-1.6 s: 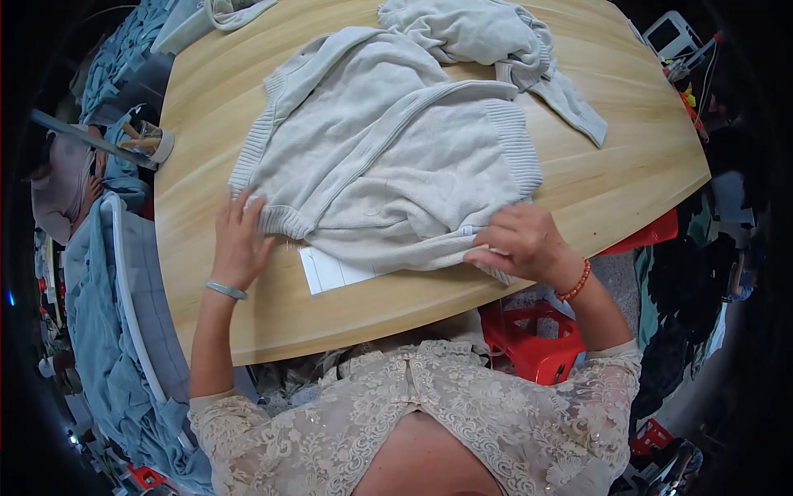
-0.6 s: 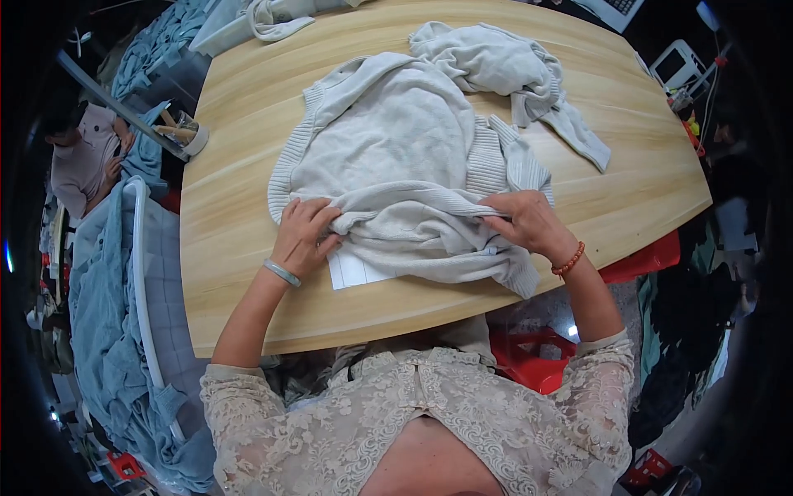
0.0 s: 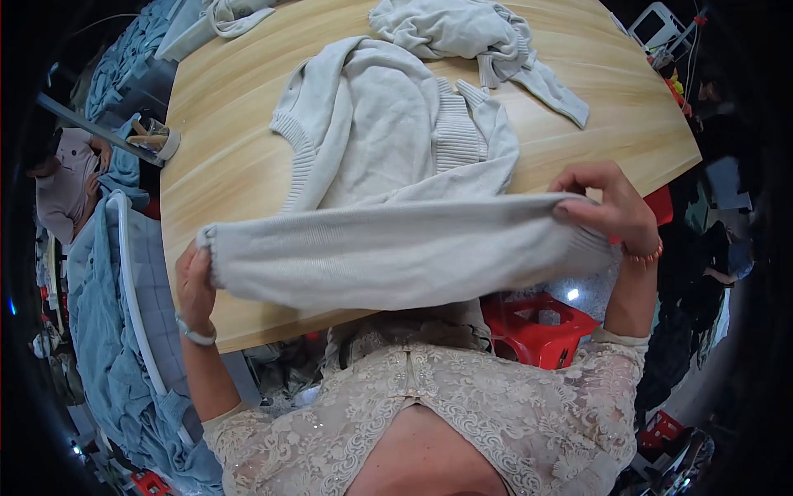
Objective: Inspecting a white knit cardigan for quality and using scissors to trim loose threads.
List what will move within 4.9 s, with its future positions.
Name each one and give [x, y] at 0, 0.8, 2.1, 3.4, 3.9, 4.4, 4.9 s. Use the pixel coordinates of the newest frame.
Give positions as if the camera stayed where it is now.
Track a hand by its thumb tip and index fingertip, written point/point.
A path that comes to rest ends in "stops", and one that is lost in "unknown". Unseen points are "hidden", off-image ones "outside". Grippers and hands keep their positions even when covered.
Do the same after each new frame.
white knit cardigan: [396, 198] [388, 189] [417, 193] [393, 181] [373, 176] [394, 158] [357, 168]
red-handled tool with metal nozzle: hidden hidden [415, 324] [510, 231] [444, 231] [401, 232] [451, 206]
left hand: [205, 250]/[221, 234] [248, 236]/[251, 243] [393, 252]/[401, 232] [510, 223]/[519, 196] [511, 222]/[525, 193] [530, 210]/[524, 201] [339, 223]/[322, 194]
right hand: [558, 210]/[552, 200] [522, 173]/[517, 165] [441, 336]/[435, 318] [525, 248]/[533, 239] [462, 246]/[467, 228] [416, 246]/[401, 227] [465, 222]/[449, 206]

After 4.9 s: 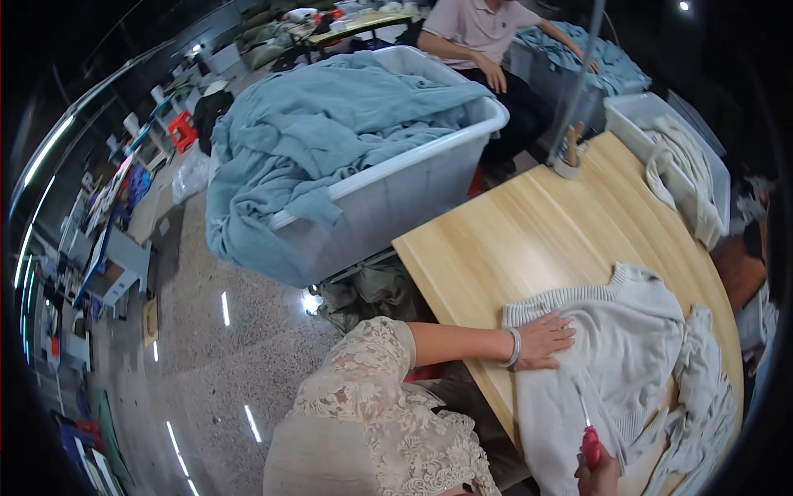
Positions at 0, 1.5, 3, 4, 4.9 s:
white knit cardigan: [601, 366] [583, 383] [569, 398] [565, 414] [568, 396]
red-handled tool with metal nozzle: [590, 444] [625, 449] [619, 332] [659, 416] outside
left hand: [556, 365]/[573, 342] [576, 334]/[579, 326] [524, 441]/[536, 445] [543, 400]/[574, 402] [537, 286]/[566, 293]
right hand: [582, 458]/[587, 441] [614, 460]/[610, 459] [609, 359]/[613, 362] [638, 431]/[648, 435] outside

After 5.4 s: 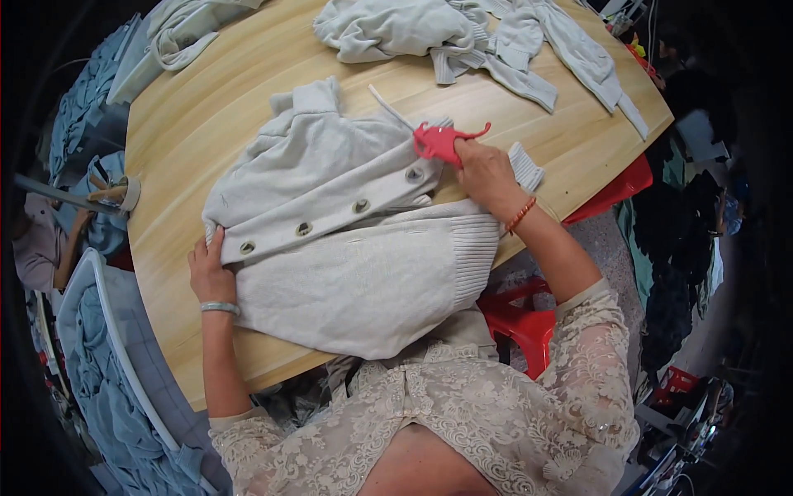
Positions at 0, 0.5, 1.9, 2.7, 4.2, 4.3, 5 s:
white knit cardigan: [353, 229] [357, 220] [326, 192] [329, 187] [356, 173] [359, 171] [374, 163]
red-handled tool with metal nozzle: [439, 143] [428, 60] [432, 250] [422, 281] [492, 264] [492, 260] [541, 228]
left hand: [216, 264]/[220, 228] [215, 266]/[212, 233] [267, 288]/[259, 280] [305, 271]/[295, 257] [386, 227]/[386, 213] [392, 224]/[394, 209] [469, 166]/[465, 148]
right hand: [458, 161]/[460, 151] [441, 93]/[451, 75] [445, 261]/[438, 245] [435, 296]/[428, 273] [500, 282]/[501, 261] [500, 277]/[498, 255] [541, 242]/[543, 225]

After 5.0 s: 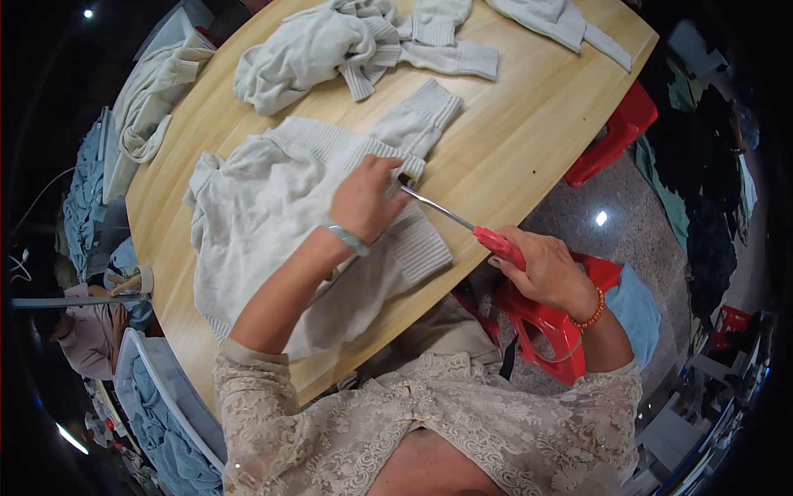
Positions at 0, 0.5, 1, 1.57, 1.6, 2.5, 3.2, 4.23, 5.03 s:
white knit cardigan: [310, 223] [320, 228] [264, 289] stops
white knit cardigan: [322, 52] [322, 52] [325, 48] [351, 128] [352, 128] [355, 175] [334, 184] [366, 62] [273, 195]
red-handled tool with metal nozzle: [497, 244] [507, 237] [541, 221] [526, 188] [524, 186] [496, 179] [491, 211] hidden [464, 182]
left hand: [404, 195]/[397, 175] [402, 178]/[402, 173] [323, 39]/[324, 34] [319, 109]/[307, 94] [325, 104]/[311, 90] [307, 144]/[276, 122] [274, 108]/[273, 89] unknown
right hand: [497, 261]/[500, 239] [507, 254]/[508, 232] [535, 229]/[539, 213] [522, 196]/[527, 199] [519, 195]/[523, 197] [493, 197]/[494, 190] [488, 233]/[480, 219] outside [478, 200]/[472, 178]

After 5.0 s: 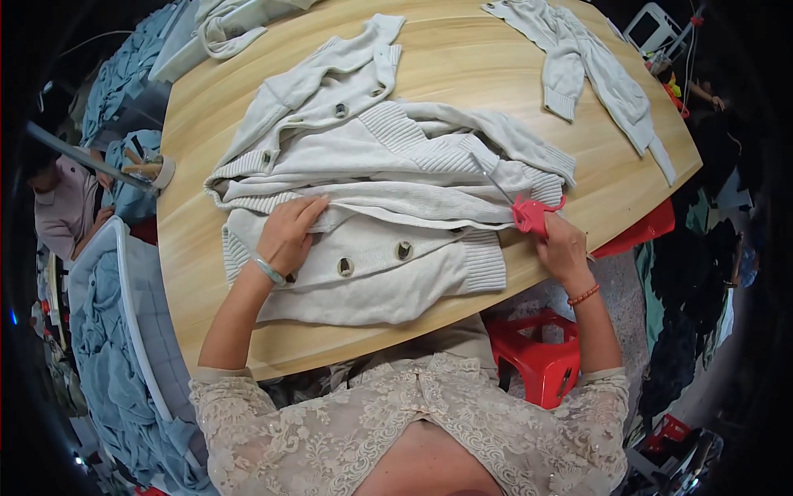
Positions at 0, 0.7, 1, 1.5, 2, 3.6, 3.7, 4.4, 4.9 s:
white knit cardigan: [365, 149] [335, 216] [354, 201] [353, 200] [346, 193] [310, 196] [311, 195] [333, 184] [333, 175]
red-handled tool with metal nozzle: [530, 216] [596, 205] [553, 188] [569, 266] [437, 283] [371, 298] [370, 299] [368, 94] [359, 71]
left hand: [306, 234]/[325, 201] [167, 289]/[175, 280] [243, 257]/[237, 238] [477, 258]/[487, 222] [477, 258]/[492, 221] [275, 295]/[257, 268] [268, 297]/[255, 270] [272, 153]/[267, 139] [146, 192]/[148, 179]
right hand: [535, 235]/[539, 215] [582, 233]/[571, 215] [562, 199]/[573, 196] [574, 275]/[579, 262] [462, 290]/[462, 271] [384, 313]/[380, 290] [384, 313]/[380, 290] [369, 132]/[390, 115] [379, 89]/[382, 83]

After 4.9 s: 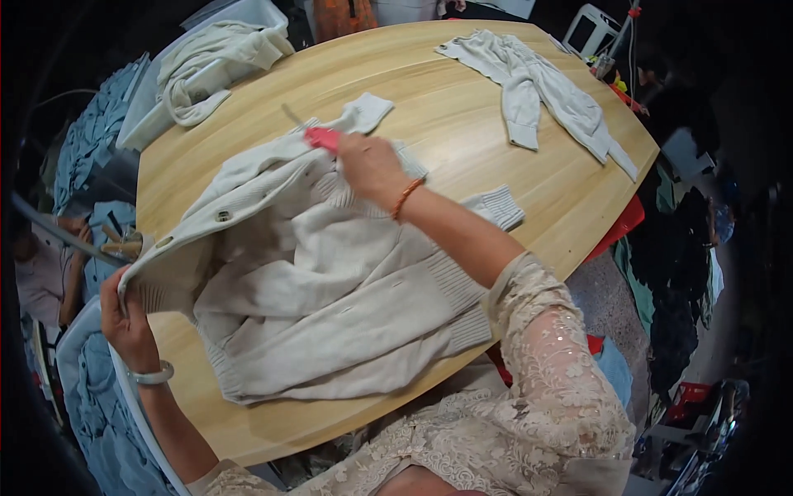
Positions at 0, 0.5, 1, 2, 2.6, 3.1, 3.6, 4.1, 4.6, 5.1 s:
white knit cardigan: [316, 254] [299, 272] [291, 288] [288, 280] [294, 275] [306, 269] [320, 263] [337, 265] [353, 259] [348, 246]
red-handled tool with metal nozzle: [325, 139] [270, 172] [400, 90] [348, 370] [390, 359] [433, 327] [456, 311] [474, 307] [496, 290] [499, 278]
left hand: [131, 286]/[130, 272] [141, 330]/[133, 313] [202, 365]/[198, 350] [255, 385]/[251, 379] [293, 349]/[281, 340] [322, 311]/[309, 303] [355, 282]/[351, 252] [373, 258]/[367, 246] [397, 248]/[390, 240] [414, 247]/[409, 233]
right hand: [347, 156]/[349, 150] [296, 198]/[293, 179] [424, 117]/[420, 100] [372, 372]/[357, 356] [408, 367]/[395, 345] [443, 342]/[435, 320] [461, 324]/[453, 306] [479, 316]/[468, 297] [498, 303]/[493, 282] [508, 295]/[509, 279]

